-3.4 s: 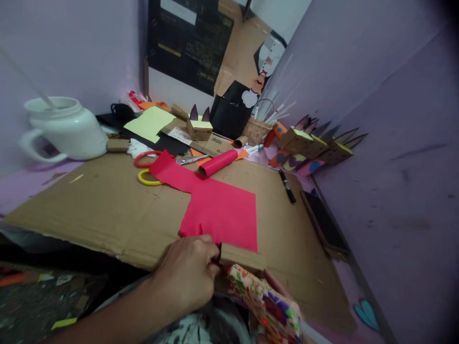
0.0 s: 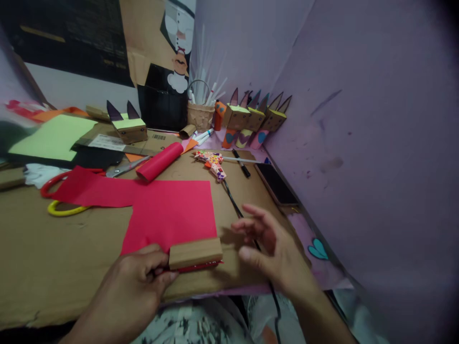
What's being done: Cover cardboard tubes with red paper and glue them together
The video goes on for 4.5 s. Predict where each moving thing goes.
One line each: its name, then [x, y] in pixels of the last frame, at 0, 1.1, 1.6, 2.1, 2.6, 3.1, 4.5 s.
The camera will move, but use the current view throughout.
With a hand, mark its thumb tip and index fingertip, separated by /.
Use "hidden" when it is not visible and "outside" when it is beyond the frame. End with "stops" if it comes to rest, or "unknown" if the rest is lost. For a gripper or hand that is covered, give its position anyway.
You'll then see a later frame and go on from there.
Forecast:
brown cardboard tube: [195, 253] [194, 258] [189, 262] [189, 264] [189, 264] [191, 268] [199, 262]
red paper sheet: [172, 212] [170, 214] [170, 216] [169, 217] [169, 217] [170, 215] [194, 214]
left hand: [171, 270]/[166, 286] [162, 277]/[158, 283] [155, 284]/[152, 290] [152, 282]/[155, 296] [154, 280]/[156, 293] [168, 285]/[189, 258] [187, 212]/[190, 208]
right hand: [236, 241]/[242, 206] [214, 280]/[207, 243] [195, 283]/[185, 256] [194, 286]/[183, 260] [194, 286]/[183, 265] [194, 282]/[184, 256] [218, 281]/[213, 240]

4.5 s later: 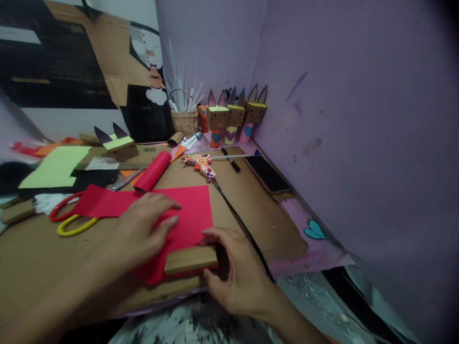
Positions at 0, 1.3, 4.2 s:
brown cardboard tube: [191, 259] [191, 237] hidden
red paper sheet: [183, 216] [169, 214] [179, 203]
left hand: [174, 215]/[180, 211] [183, 267]/[199, 251] [196, 239]/[206, 226]
right hand: [211, 274]/[202, 237] [205, 241]/[200, 239] [203, 186]/[200, 188]

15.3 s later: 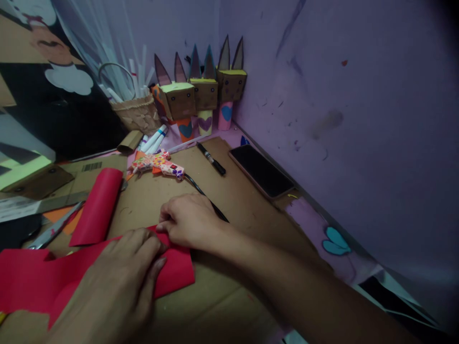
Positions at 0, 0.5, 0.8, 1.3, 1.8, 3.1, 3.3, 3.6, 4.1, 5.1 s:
red paper sheet: [100, 254] [58, 288] [66, 287] [115, 285] [114, 275] [109, 287] [102, 293] [53, 320] outside [95, 318]
left hand: [162, 258]/[164, 260] [150, 267]/[165, 252] [152, 268]/[156, 231] [92, 304]/[73, 258] [153, 333]/[152, 269] [37, 310]/[51, 281] [44, 316]/[53, 288] outside outside [75, 182]/[76, 176]
right hand: [158, 228]/[162, 228] [164, 264]/[141, 243] [170, 298]/[140, 272] [165, 309]/[154, 264] [176, 284]/[192, 234] [155, 297]/[149, 239] [145, 320]/[140, 264] [143, 302]/[123, 289] [152, 310]/[123, 306] [163, 302]/[136, 298]

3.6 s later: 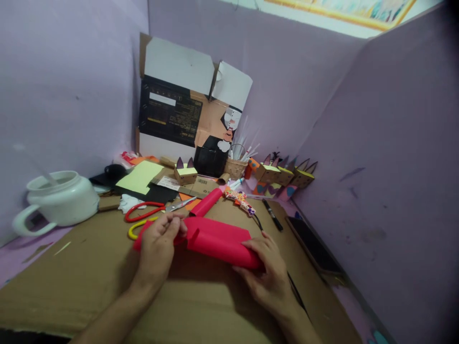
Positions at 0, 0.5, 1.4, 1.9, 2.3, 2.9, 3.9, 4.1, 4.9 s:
red paper sheet: [214, 239] [210, 247] [201, 258] [209, 261] [203, 260] hidden [208, 262] stops
brown cardboard tube: [224, 180] [224, 180] [224, 180] [221, 184] [217, 190] [163, 283] [169, 288] stops
left hand: [181, 217]/[183, 217] [179, 208]/[181, 216] [214, 186]/[211, 183] [231, 181]/[228, 177] [197, 192]/[200, 183] [119, 304]/[143, 273] [131, 301]/[149, 279] [134, 299]/[151, 277] [133, 294]/[152, 279]
right hand: [239, 264]/[241, 247] [242, 272]/[244, 254] [240, 276]/[234, 260] [236, 281]/[234, 260] [236, 282]/[234, 259] unknown

